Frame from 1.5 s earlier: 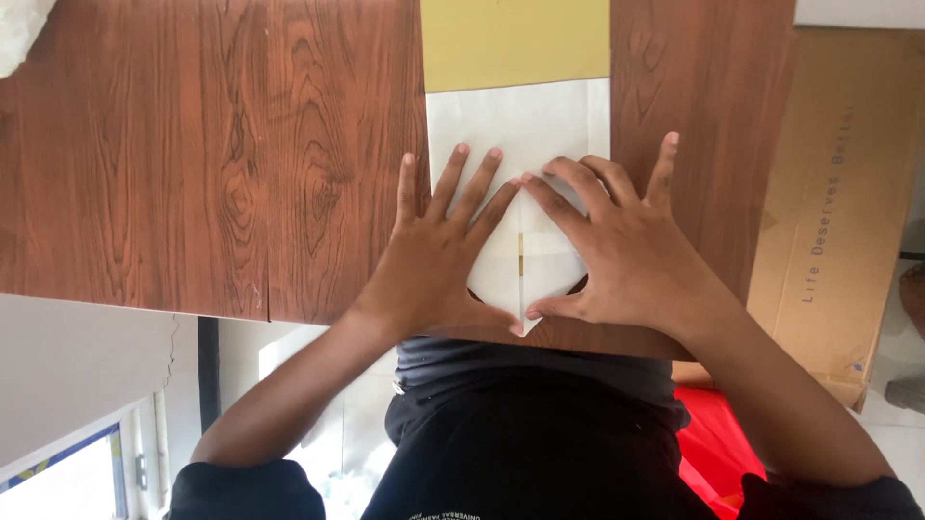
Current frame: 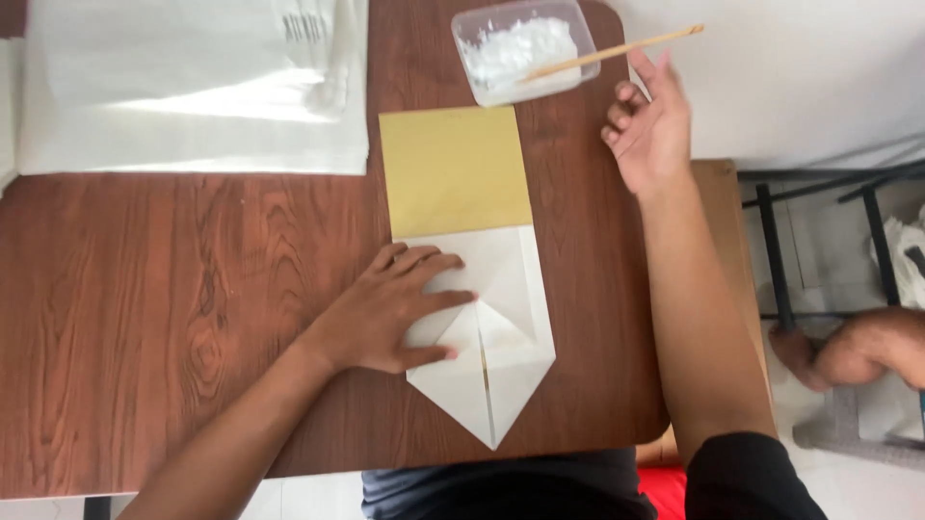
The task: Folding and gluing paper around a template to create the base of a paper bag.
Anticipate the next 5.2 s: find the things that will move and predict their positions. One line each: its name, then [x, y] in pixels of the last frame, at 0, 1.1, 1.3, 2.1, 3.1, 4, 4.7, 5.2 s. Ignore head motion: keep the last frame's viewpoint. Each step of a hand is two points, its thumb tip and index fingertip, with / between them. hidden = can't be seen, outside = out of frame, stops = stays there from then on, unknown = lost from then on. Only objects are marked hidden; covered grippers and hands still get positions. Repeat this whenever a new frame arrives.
wooden glue brush: [607, 53] [650, 11] outside [603, 249] [608, 265] [609, 285] [611, 289] [618, 289]
left hand: [452, 355]/[470, 302] [450, 353]/[463, 308] [449, 352]/[467, 306] [439, 371]/[463, 299] stops
right hand: [667, 59]/[626, 58] outside/[637, 15] outside/[706, 2] [659, 227]/[632, 234] [643, 259]/[621, 260] [648, 282]/[626, 276] [653, 289]/[631, 282] [666, 286]/[637, 276]

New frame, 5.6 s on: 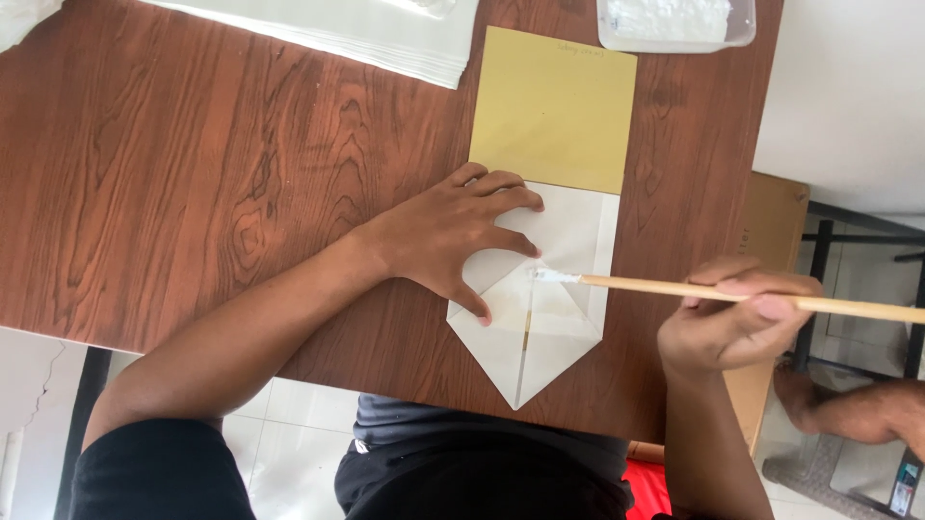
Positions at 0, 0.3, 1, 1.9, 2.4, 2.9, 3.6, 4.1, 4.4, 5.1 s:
wooden glue brush: [728, 293] [731, 306] [739, 304] [766, 299] [768, 292] [782, 279] outside [789, 36] [809, 59] [809, 59]
left hand: [488, 326]/[533, 259] [487, 327]/[532, 260] [491, 326]/[535, 259] [495, 324]/[537, 258] [497, 325]/[538, 258] [493, 324]/[536, 255] [493, 320]/[533, 252] [480, 299]/[497, 256] [472, 305]/[487, 290] [495, 382]/[527, 340]
right hand: [782, 314]/[747, 293] [798, 314]/[754, 299] [812, 321]/[768, 305] [816, 324]/[776, 307] [824, 323]/[771, 297] [782, 294]/[744, 281] outside/[894, 61] [744, 16]/[749, 29] [746, 67]/[766, 80] [562, 281]/[547, 261]

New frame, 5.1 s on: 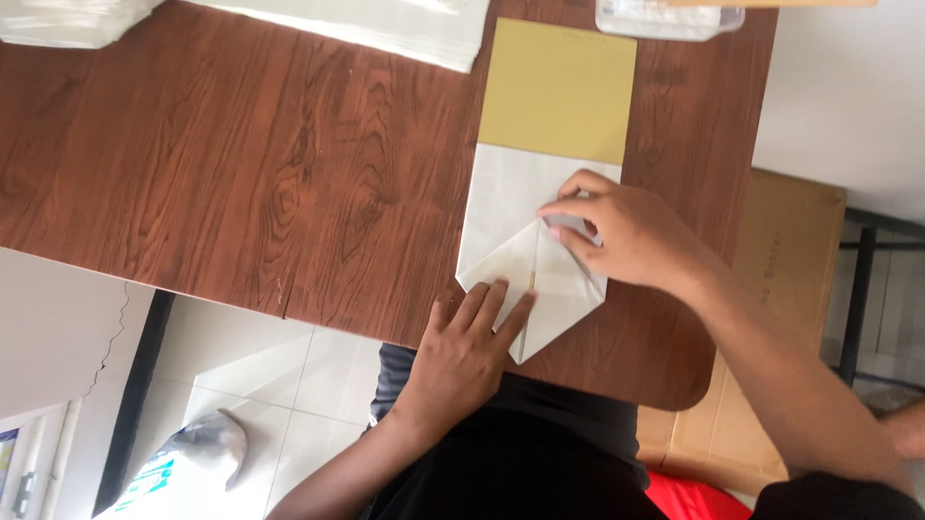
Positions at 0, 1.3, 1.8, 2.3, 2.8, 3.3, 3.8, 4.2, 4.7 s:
left hand: [495, 334]/[526, 294] [536, 334]/[531, 293] [546, 337]/[533, 293] [536, 337]/[532, 294] [515, 328]/[520, 297] [499, 331]/[519, 289] stops
right hand: [558, 237]/[545, 222] [547, 229]/[542, 224] [547, 248]/[539, 247] [543, 284]/[531, 284] [544, 285]/[531, 289] [542, 288]/[529, 290] [546, 286]/[532, 291] [545, 285]/[534, 292] [538, 311]/[540, 312]

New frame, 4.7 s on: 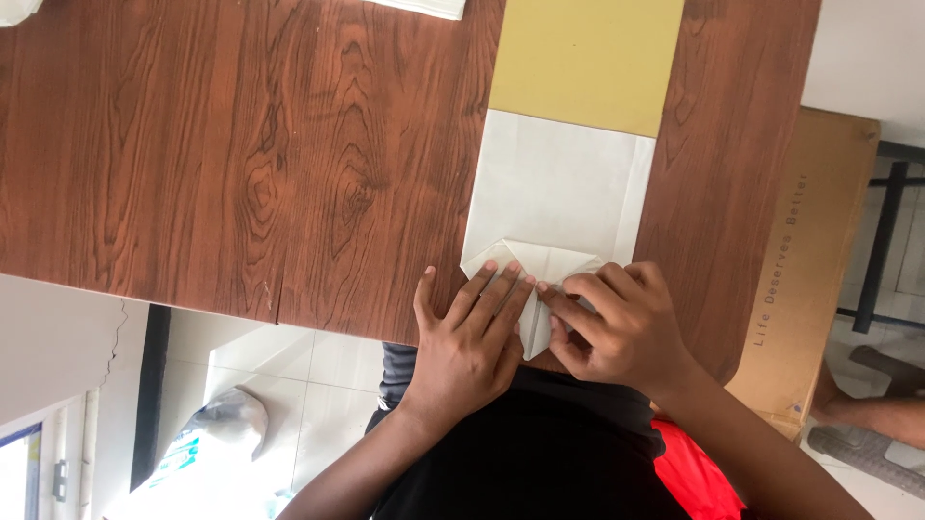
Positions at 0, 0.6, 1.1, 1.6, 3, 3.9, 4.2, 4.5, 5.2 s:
white paper bag folded around a yellow template: [555, 224] [551, 230] [549, 233] [550, 234] [553, 247] [564, 236] stops
left hand: [510, 324]/[535, 279] [509, 312]/[540, 274] [507, 307]/[536, 278] [493, 311]/[533, 280] [497, 346]/[501, 310] [490, 305]/[484, 304] [473, 279]/[476, 275] [453, 279]/[461, 286] [513, 306]/[503, 281]
right hand: [552, 307]/[554, 307] [587, 313]/[577, 281] [574, 330]/[567, 286] [560, 341]/[556, 294] [611, 317]/[618, 314] [909, 9]/[875, 27] outside outside outside

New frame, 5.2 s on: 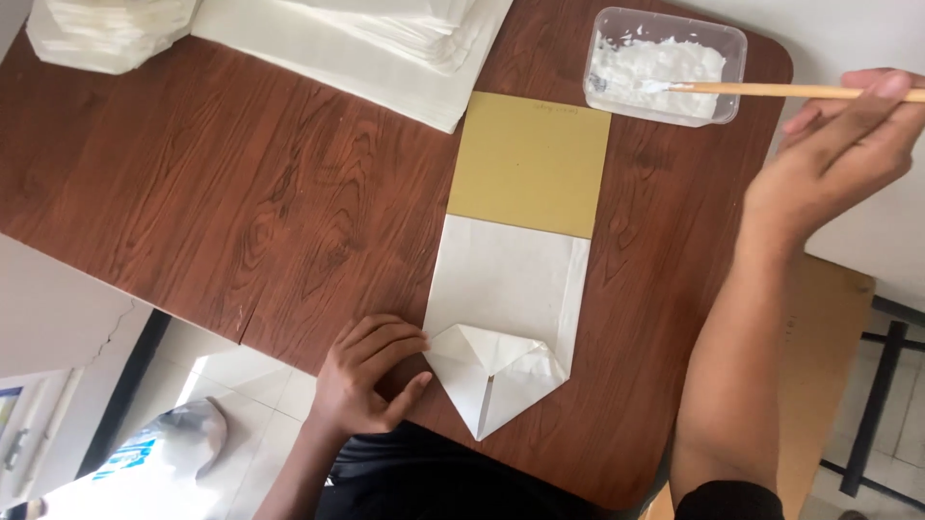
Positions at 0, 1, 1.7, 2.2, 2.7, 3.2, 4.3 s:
wooden glue brush: [783, 90] outside outside outside outside outside outside
left hand: [428, 369]/[425, 346] [443, 374]/[439, 336] stops
right hand: [901, 93]/[844, 91] outside outside outside outside outside outside

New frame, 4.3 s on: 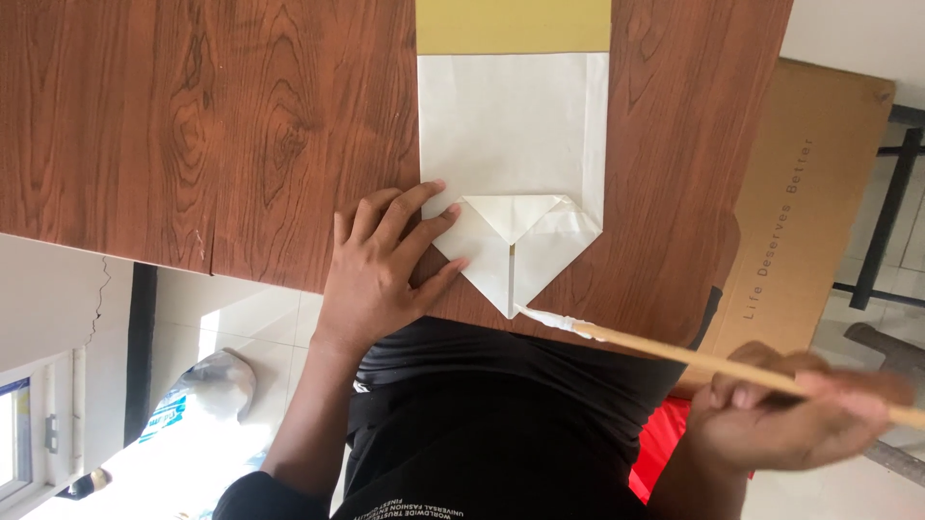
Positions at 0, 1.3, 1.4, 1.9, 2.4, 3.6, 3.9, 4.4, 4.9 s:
wooden glue brush: [723, 367] [721, 322] [728, 323] [830, 223] outside hidden hidden hidden hidden
left hand: [464, 255]/[452, 215] [465, 256]/[453, 214] [465, 255]/[452, 213] [467, 259]/[456, 214] [466, 264]/[456, 215] [503, 298]/[505, 218] [501, 313]/[506, 219] [505, 335]/[508, 230] [503, 318]/[511, 228]
right hand: [851, 392]/[816, 388] [828, 317]/[772, 328] [836, 324]/[775, 329] outside/[908, 230] outside [536, 314]/[532, 323] [529, 312]/[526, 316] [527, 310]/[530, 311] [541, 265]/[542, 276]

